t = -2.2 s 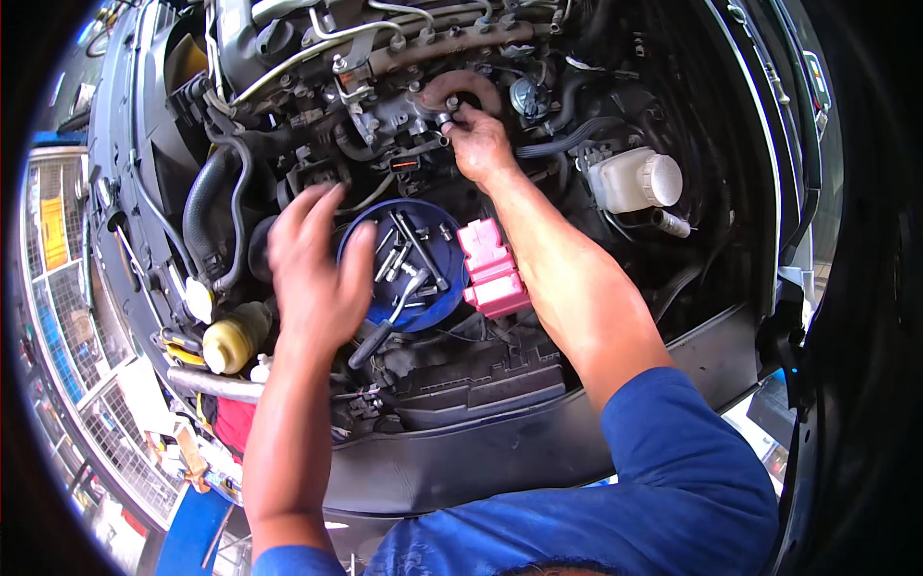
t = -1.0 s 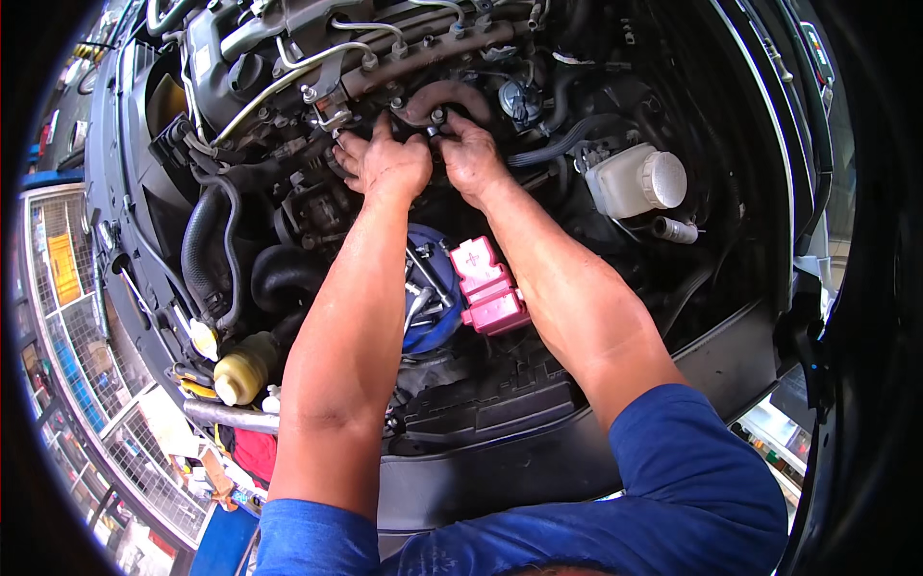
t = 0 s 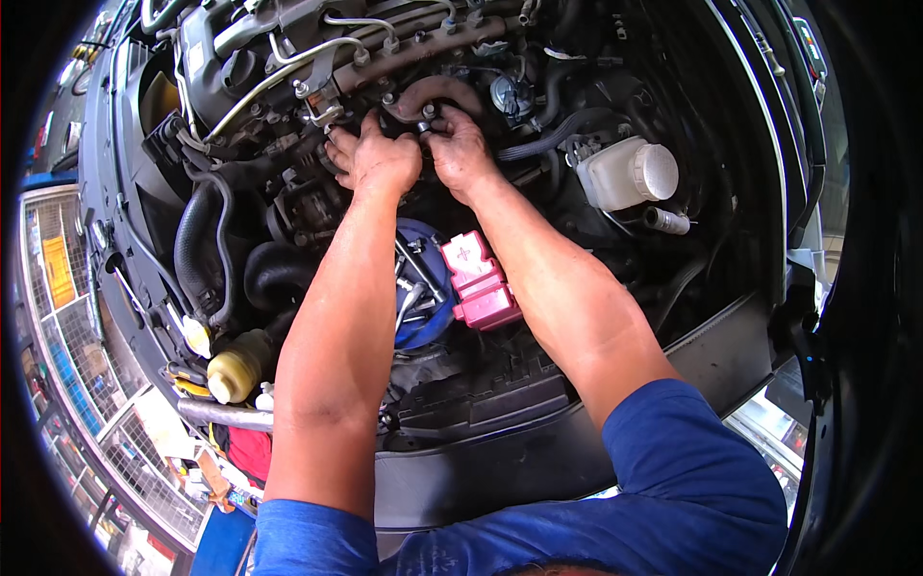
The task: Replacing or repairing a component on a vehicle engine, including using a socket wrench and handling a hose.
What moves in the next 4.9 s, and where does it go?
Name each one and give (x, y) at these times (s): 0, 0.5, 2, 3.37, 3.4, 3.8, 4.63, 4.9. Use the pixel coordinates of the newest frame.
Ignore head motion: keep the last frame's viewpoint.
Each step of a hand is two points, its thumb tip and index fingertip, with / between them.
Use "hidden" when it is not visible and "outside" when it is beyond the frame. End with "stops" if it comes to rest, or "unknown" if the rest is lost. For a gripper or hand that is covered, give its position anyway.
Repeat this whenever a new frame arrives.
chrome extension bar with socket: hidden hidden hidden hidden hidden hidden (400, 340) (411, 468)
left hand: (408, 137)/(366, 111) (408, 136)/(366, 111) (264, 425)/(224, 406) (267, 410)/(227, 407) (266, 410)/(227, 407) (263, 410)/(223, 406) (293, 459)/(247, 452) (377, 457)/(391, 416)
right hand: (421, 135)/(426, 106) (424, 134)/(421, 108) (431, 104)/(436, 91) (409, 270)/(403, 260) (410, 270)/(403, 261) (435, 296)/(432, 286) (418, 370)/(414, 344) (410, 476)/(389, 458)

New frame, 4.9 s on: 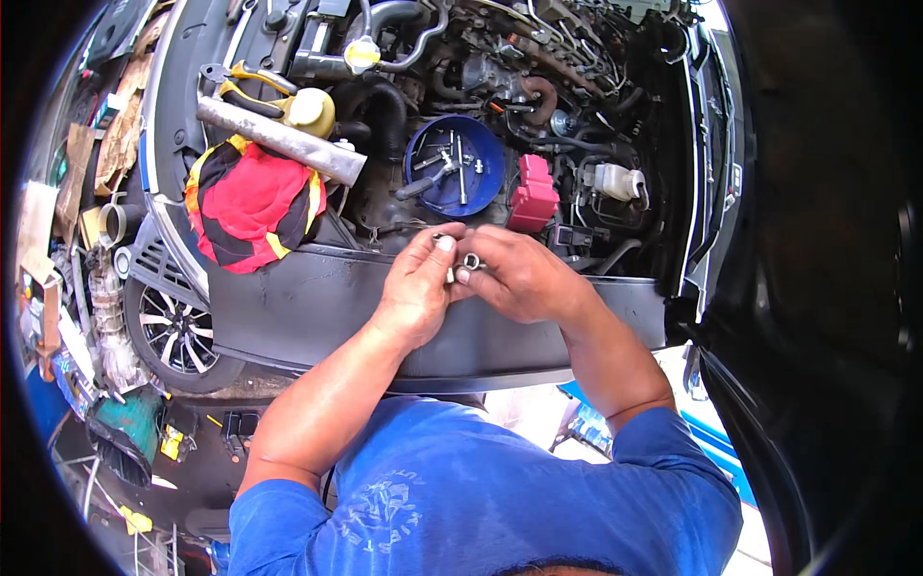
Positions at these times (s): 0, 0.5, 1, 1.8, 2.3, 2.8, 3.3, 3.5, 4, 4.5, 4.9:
chrome extension bar with socket: (464, 265) (498, 264) (518, 192) (542, 74) (541, 68) (543, 70) (542, 70) (542, 69) (542, 70) (540, 70) (556, 82)
left hand: (447, 238)/(458, 221) (478, 284)/(473, 264) (478, 195)/(476, 145) (246, 0)/outside outside stops
right hand: (465, 269)/(459, 243) (503, 267)/(505, 253) (535, 197)/(540, 183) (554, 70)/(563, 65) (555, 60)/(566, 54) (560, 63)/(574, 64) (556, 63)/(569, 64) (556, 63)/(570, 63) (549, 59)/(562, 60) (551, 60)/(564, 64) (573, 75)/(580, 74)

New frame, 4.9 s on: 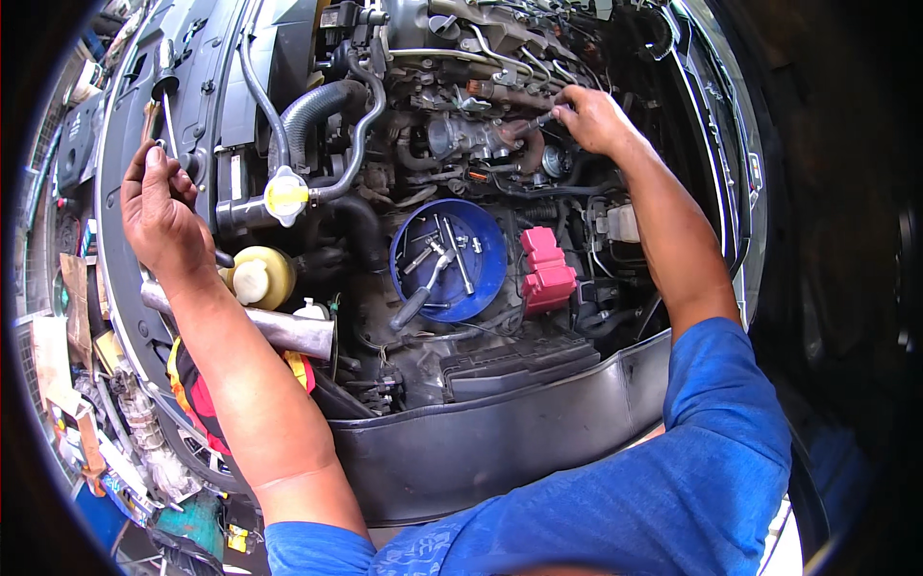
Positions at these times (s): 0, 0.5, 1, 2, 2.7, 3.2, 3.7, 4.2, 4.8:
ratchet wrench with dark grip: (425, 289) (425, 289) (425, 289) (425, 289) hidden hidden (459, 254) (551, 140) (555, 166)
left hand: (151, 153)/(157, 139) (152, 153)/(157, 138) (154, 149)/(157, 138) (152, 150)/(157, 139) (468, 221)/(453, 193) (444, 267)/(429, 256) (481, 237)/(459, 254) (565, 119)/(544, 135) (565, 110)/(561, 130)
right hand: (555, 109)/(561, 103) (567, 136)/(559, 126) (550, 126)/(552, 113) (540, 127)/(549, 110) (534, 123)/(555, 121) (525, 128)/(532, 129) (520, 129)/(523, 127) stops

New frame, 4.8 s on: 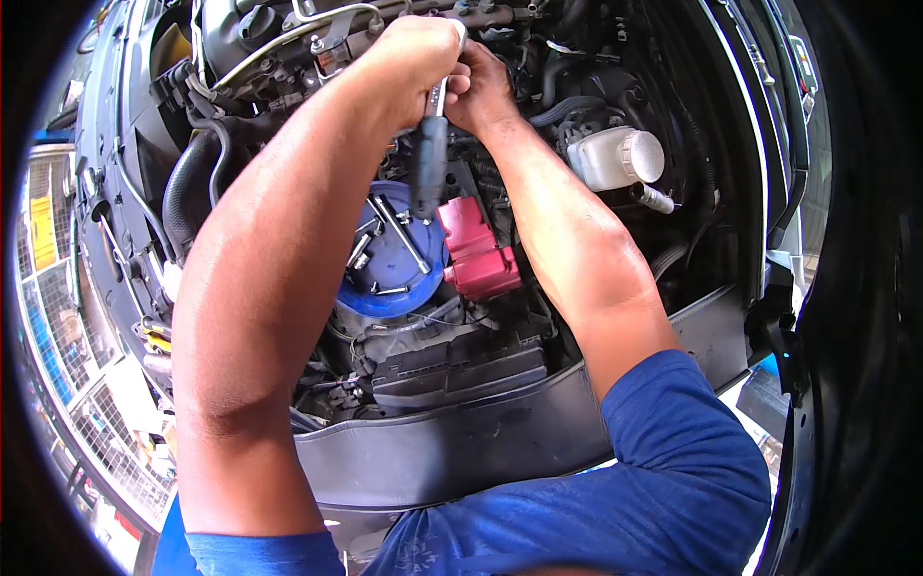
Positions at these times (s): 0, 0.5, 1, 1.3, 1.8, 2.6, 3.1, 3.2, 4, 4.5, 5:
ratchet wrench with dark grip: (433, 122) (416, 116) (415, 95) (391, 70) (386, 94) (391, 312) (384, 355) (378, 361) hidden hidden (410, 109)
chrome extension bar with socket: hidden hidden hidden hidden hidden (417, 70) (426, 55) (427, 52) (438, 35) (436, 40) (441, 42)
left hand: (458, 26)/(466, 53) (450, 89)/(426, 64) (383, 149)/(392, 95) (357, 117)/(364, 63) (366, 139)/(380, 74) (390, 266)/(359, 187) (428, 348)/(363, 273) (428, 366)/(361, 290) (367, 289)/(350, 237) (383, 301)/(372, 249) (382, 303)/(369, 249)
right hand: (431, 68)/(435, 53) (419, 69)/(426, 54) (401, 66)/(410, 53) (400, 73)/(416, 58) (421, 68)/(436, 59) (418, 131)/(405, 110) (367, 175)/(413, 111) (368, 166)/(405, 108) (422, 33)/(439, 7) (426, 34)/(434, 11) (418, 34)/(452, 24)

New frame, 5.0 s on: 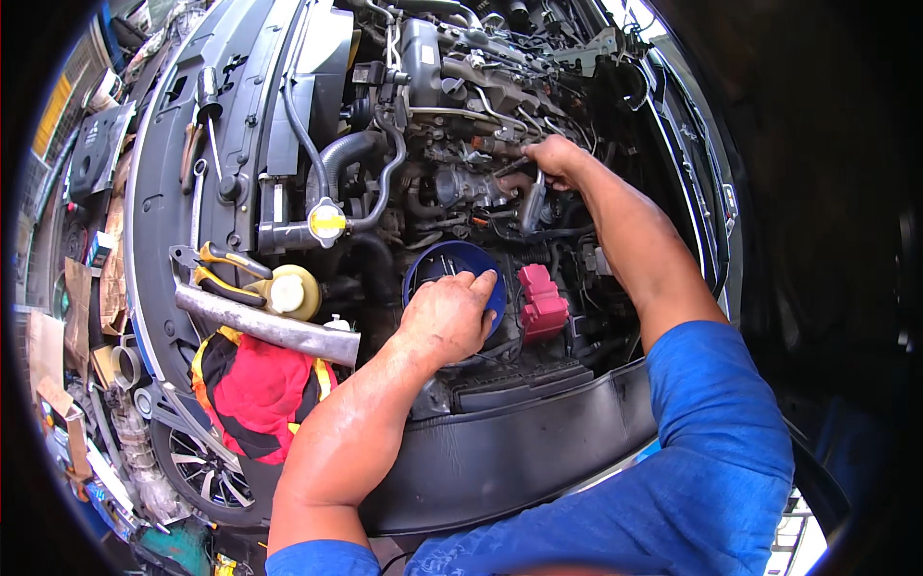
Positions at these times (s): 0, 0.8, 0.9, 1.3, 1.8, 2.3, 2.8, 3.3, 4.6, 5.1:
ratchet wrench with dark grip: (535, 197) (561, 201) (574, 199) (580, 294) (584, 356) (608, 340) (620, 335) (640, 334) stops
chrome extension bar with socket: (512, 166) (515, 162) (520, 155) (482, 234) (511, 291) (452, 296) stops
left hand: (487, 316)/(486, 275) (470, 310)/(467, 267) (466, 306)/(458, 263) (468, 283)/(438, 225) (487, 300)/(496, 282) (418, 294)/(417, 280) (474, 278)/(471, 266) (542, 224)/(514, 212) (544, 214)/(515, 207) (541, 217)/(511, 204)
right hand: (524, 156)/(540, 157) (527, 152)/(542, 155) (534, 150)/(548, 143) (533, 235)/(527, 228) (588, 285)/(555, 272) (616, 300)/(603, 283) (632, 310)/(610, 298) (654, 321)/(631, 300) (654, 320)/(638, 299) (656, 321)/(639, 298)

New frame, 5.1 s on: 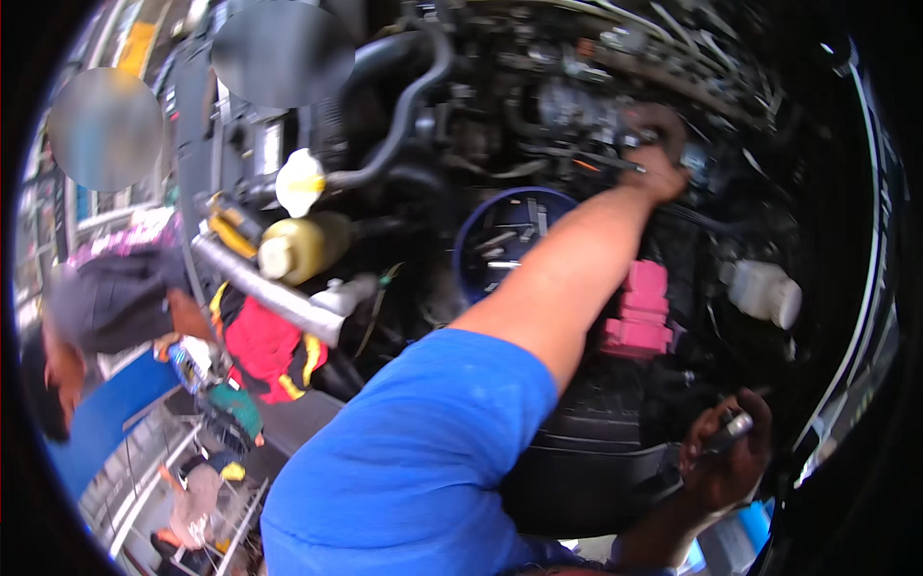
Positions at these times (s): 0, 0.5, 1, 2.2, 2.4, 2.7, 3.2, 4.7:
ratchet wrench with dark grip: (717, 444) (709, 449) (709, 450) (715, 450) (715, 448) (701, 455) (696, 466) (641, 477)
left hand: (688, 174)/(655, 142) (687, 172)/(649, 138) (684, 170)/(650, 137) (684, 170)/(646, 131) (681, 164)/(644, 139) (635, 200)/(621, 182) (496, 246)/(503, 236) (632, 421)/(652, 409)
right hand: (744, 438)/(750, 386) (741, 446)/(740, 389) (738, 447)/(736, 390) (745, 449)/(738, 389) (746, 449)/(741, 386) (739, 444)/(743, 380) (738, 453)/(746, 394) (673, 448)/(669, 405)

